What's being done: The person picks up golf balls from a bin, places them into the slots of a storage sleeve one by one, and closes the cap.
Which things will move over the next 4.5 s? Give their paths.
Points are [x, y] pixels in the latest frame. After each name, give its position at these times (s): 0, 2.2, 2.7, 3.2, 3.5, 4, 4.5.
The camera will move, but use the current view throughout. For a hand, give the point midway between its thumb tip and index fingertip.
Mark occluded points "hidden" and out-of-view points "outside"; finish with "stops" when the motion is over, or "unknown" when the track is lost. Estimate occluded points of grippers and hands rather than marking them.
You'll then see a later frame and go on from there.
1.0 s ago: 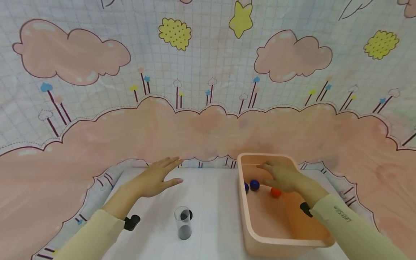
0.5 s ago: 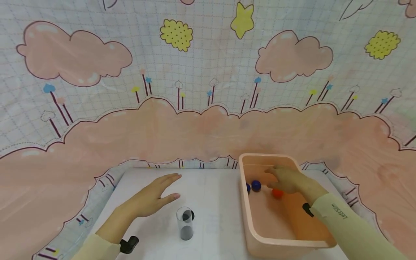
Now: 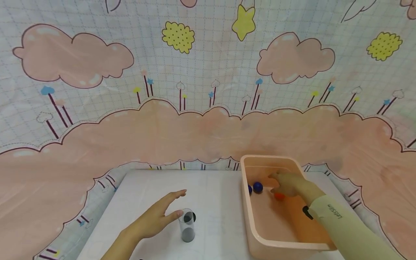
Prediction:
clear plastic tube sleeve: [187, 225] [185, 224] [184, 222] [187, 213] [189, 208] [193, 200] [203, 193]
orange golf ball: [280, 195] hidden hidden [276, 193] [276, 191] [274, 188] [272, 185]
left hand: [180, 200] [187, 229] [185, 224] [188, 214] [191, 208] [194, 202] [201, 196]

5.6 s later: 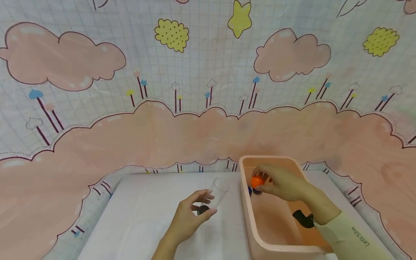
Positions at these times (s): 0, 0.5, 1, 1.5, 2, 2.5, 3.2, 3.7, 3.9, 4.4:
clear plastic tube sleeve: [214, 196] [219, 195] [221, 198] [221, 200] [218, 202] [216, 199] stops
orange golf ball: [257, 182] [250, 179] [242, 180] [234, 186] [227, 189] [224, 187] [210, 206] stops
left hand: [210, 201] [214, 201] [217, 202] [218, 205] [215, 205] [213, 202] stops
right hand: [250, 184] [243, 180] [236, 182] [227, 188] [221, 191] [218, 188] [222, 186] [236, 179] [244, 175] [249, 179]

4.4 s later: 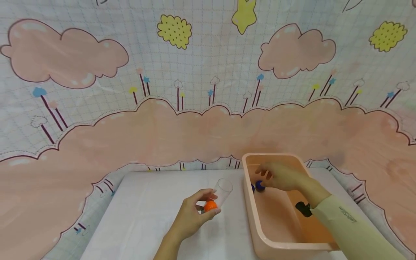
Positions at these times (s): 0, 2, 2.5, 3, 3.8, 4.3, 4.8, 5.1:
blue golf ball: [253, 188] hidden hidden hidden [259, 181] [260, 178] [250, 180] [242, 182]

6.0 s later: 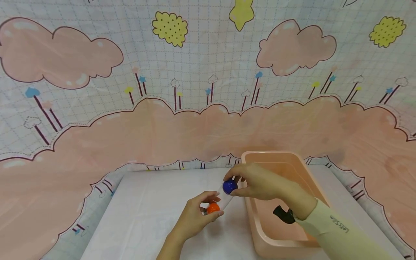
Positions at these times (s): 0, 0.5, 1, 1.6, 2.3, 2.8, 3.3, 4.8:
blue golf ball: [229, 187] [229, 188] [227, 192] [216, 202] [215, 202] [215, 202] hidden [213, 203]
right hand: [223, 189] [223, 191] [221, 193] [224, 189] [237, 182] [250, 175] [252, 178] [255, 190]

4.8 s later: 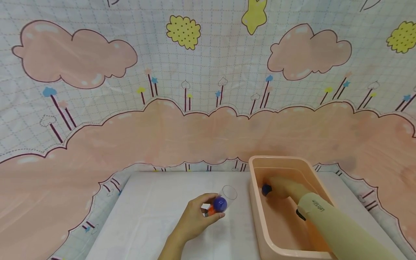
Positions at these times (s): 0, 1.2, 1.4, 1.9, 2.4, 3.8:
blue golf ball: [266, 189] [266, 193] [264, 190] [264, 183] [264, 178] [227, 198]
right hand: [262, 193] [259, 194] [257, 192] [256, 185] [258, 179] [222, 199]

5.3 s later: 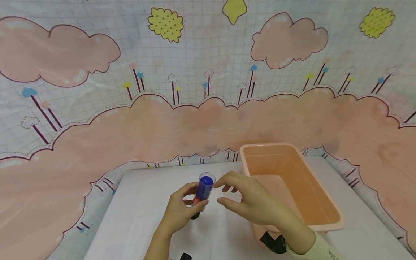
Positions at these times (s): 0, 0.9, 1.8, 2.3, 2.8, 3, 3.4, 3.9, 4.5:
clear plastic tube sleeve: [203, 190] [188, 189] [191, 188] [191, 186] [192, 186] [193, 186] [196, 188] [199, 191] [199, 193]
orange golf ball: [197, 201] [184, 201] [185, 200] [185, 198] [186, 197] [187, 198] [190, 199] [193, 202] [192, 204]
blue golf ball: [202, 193] [187, 191] [190, 192] [190, 190] [191, 189] [192, 190] [195, 191] [197, 194] [197, 196]
blue golf ball: [206, 183] [189, 182] [192, 182] [192, 180] [194, 179] [195, 180] [198, 182] [200, 185] [201, 188]
black round cap: [195, 215] [195, 215] [193, 213] [191, 210] [194, 207] [197, 206] [206, 200] [216, 192] [218, 185]
left hand: [202, 193] [186, 192] [188, 192] [188, 190] [190, 190] [191, 190] [194, 191] [196, 194] [196, 197]
right hand: [212, 194] [199, 202] [187, 212] [186, 211] [188, 209] [189, 206] [197, 201] [209, 191] [210, 184]

